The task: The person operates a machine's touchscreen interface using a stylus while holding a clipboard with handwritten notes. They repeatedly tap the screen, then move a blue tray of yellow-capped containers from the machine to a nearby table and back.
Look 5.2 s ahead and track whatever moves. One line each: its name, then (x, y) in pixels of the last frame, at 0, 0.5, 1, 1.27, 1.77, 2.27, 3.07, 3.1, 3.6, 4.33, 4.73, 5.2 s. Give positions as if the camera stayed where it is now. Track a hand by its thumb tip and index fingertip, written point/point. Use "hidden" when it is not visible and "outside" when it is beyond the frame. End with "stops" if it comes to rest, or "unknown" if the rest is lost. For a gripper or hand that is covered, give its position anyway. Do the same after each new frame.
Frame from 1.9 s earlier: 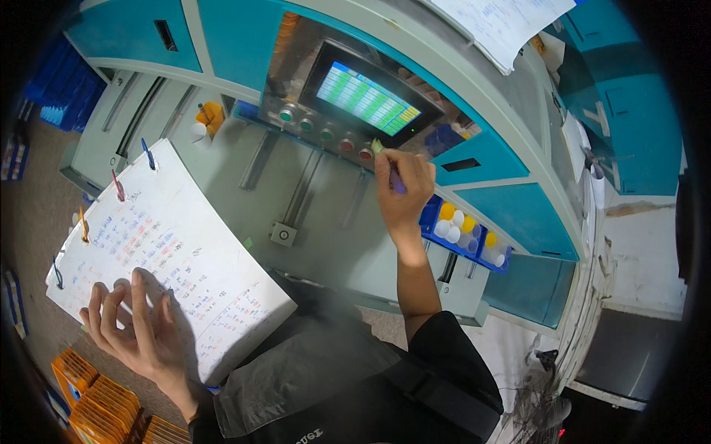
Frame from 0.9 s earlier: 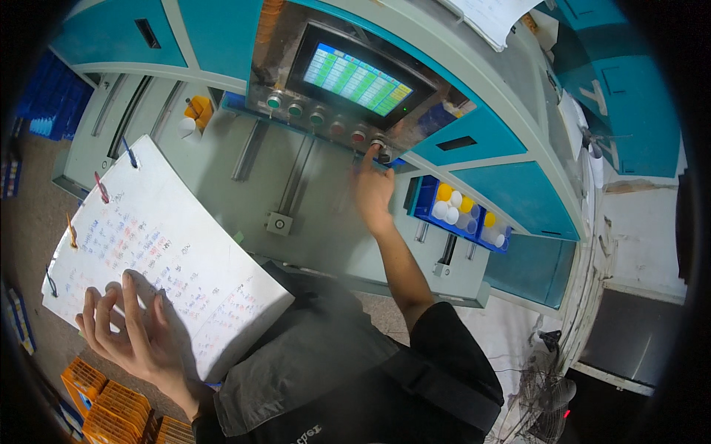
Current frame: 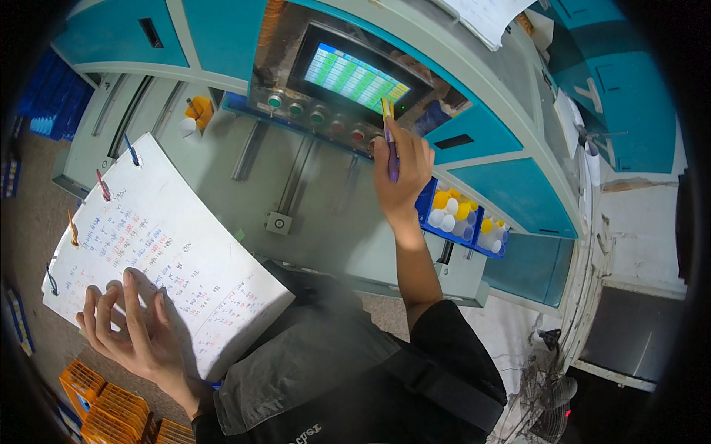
purple and yellow stylus: (390, 140) (377, 119) (370, 123) (377, 133) (391, 127) (397, 141) (396, 140) (396, 140) (388, 141) (374, 114) (371, 139) (381, 145)
right hand: (377, 139)/(389, 122) (367, 118)/(374, 99) (360, 122)/(365, 103) (366, 132)/(372, 114) (380, 126)/(389, 108) (389, 140)/(395, 123) (389, 136)/(394, 121) (389, 137)/(394, 122) (380, 140)/(385, 123) (365, 115)/(369, 97) (363, 136)/(367, 119) (375, 141)/(378, 126)

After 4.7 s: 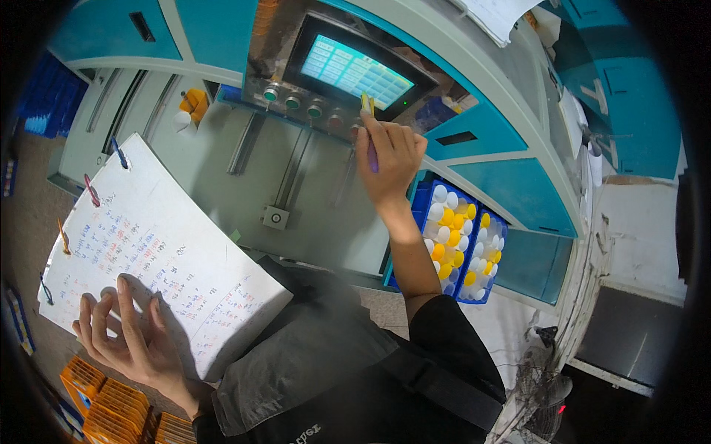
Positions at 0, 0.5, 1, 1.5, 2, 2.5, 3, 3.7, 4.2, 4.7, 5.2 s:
purple and yellow stylus: (370, 134) (380, 141) (371, 124) (336, 117) (391, 132) (391, 135) (389, 136) (384, 141) (364, 140) (369, 116) (393, 135)
right hand: (362, 131)/(366, 114) (374, 136)/(378, 121) (360, 123)/(366, 103) (329, 116)/(333, 98) (383, 128)/(387, 114) (386, 130)/(389, 117) (383, 132)/(387, 119) (376, 139)/(381, 126) (356, 138)/(362, 123) (358, 115)/(367, 95) (386, 131)/(392, 115)

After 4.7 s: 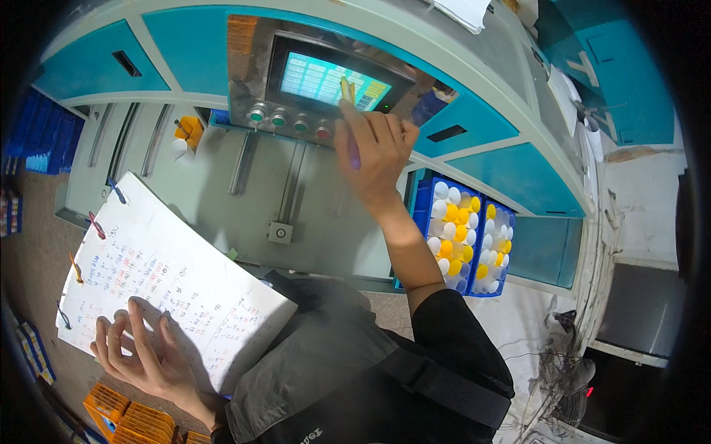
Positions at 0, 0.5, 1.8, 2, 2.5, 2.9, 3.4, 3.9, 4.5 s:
purple and yellow stylus: (350, 124) (378, 140) (349, 116) (350, 114) (350, 114) (352, 118) (369, 125) (382, 140) (376, 143)
right hand: (340, 124)/(344, 104) (371, 137)/(374, 120) (339, 115)/(342, 96) (340, 112)/(346, 94) (341, 112)/(344, 93) (340, 118)/(346, 100) (360, 122)/(363, 105) (376, 135)/(377, 120) (368, 138)/(372, 122)

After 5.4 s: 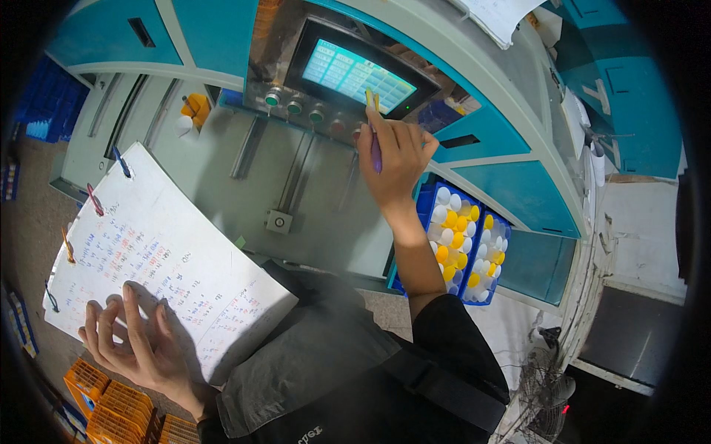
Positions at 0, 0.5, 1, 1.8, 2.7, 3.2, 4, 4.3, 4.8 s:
purple and yellow stylus: (374, 131) (369, 135) (389, 125) (339, 119) (387, 144) (383, 147) (377, 116) (384, 137) (382, 136)
right hand: (364, 128)/(370, 111) (363, 133)/(366, 119) (379, 124)/(388, 105) (331, 119)/(334, 102) (382, 140)/(385, 128) (378, 142)/(382, 131) (367, 115)/(374, 98) (376, 135)/(381, 119) (374, 135)/(378, 121)

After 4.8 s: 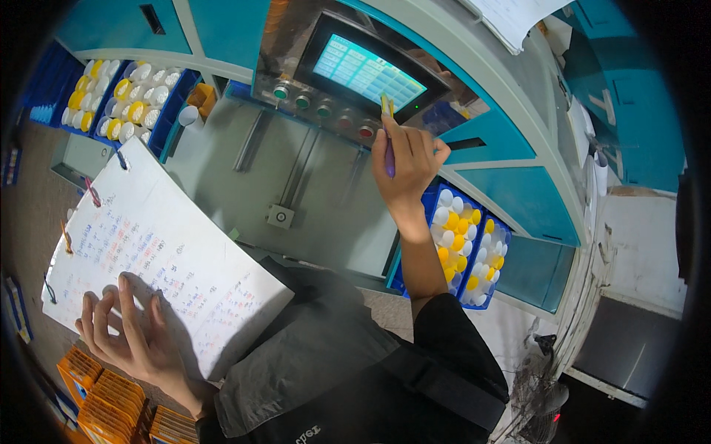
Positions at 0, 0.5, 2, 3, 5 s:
ring-bound stack of handwritten notes: (156, 258) (170, 268) (160, 253) stops
purple and yellow stylus: (389, 134) (390, 141) (393, 123) (365, 132) (396, 145)
left hand: (145, 294)/(122, 281) (147, 288)/(128, 272) (141, 278)/(117, 262) (143, 282)/(119, 265) (143, 286)/(119, 270)
right hand: (381, 133)/(385, 119) (381, 136)/(389, 124) (384, 119)/(392, 103) (359, 127)/(362, 116) (388, 132)/(394, 127)

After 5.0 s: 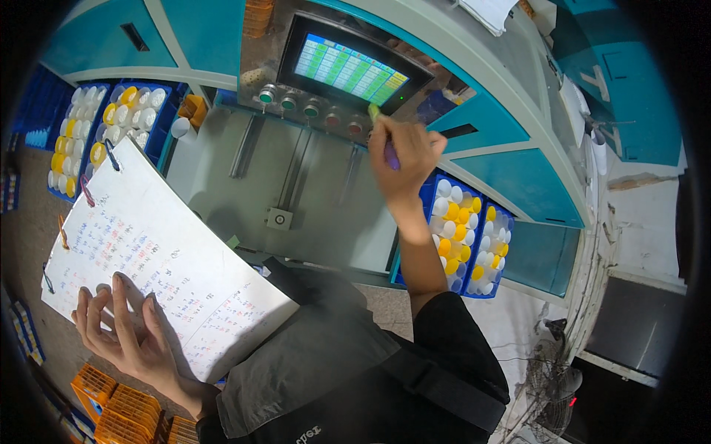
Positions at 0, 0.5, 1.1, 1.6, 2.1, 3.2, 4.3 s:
purple and yellow stylus: (384, 138) (346, 162) (307, 158) (328, 155) (356, 152) (296, 165) (378, 177)
right hand: (376, 125)/(381, 120) (334, 151)/(338, 139) (303, 157)/(312, 117) (346, 168)/(367, 137) (349, 152)/(359, 127) (296, 162)/(307, 131) (356, 165)/(372, 133)

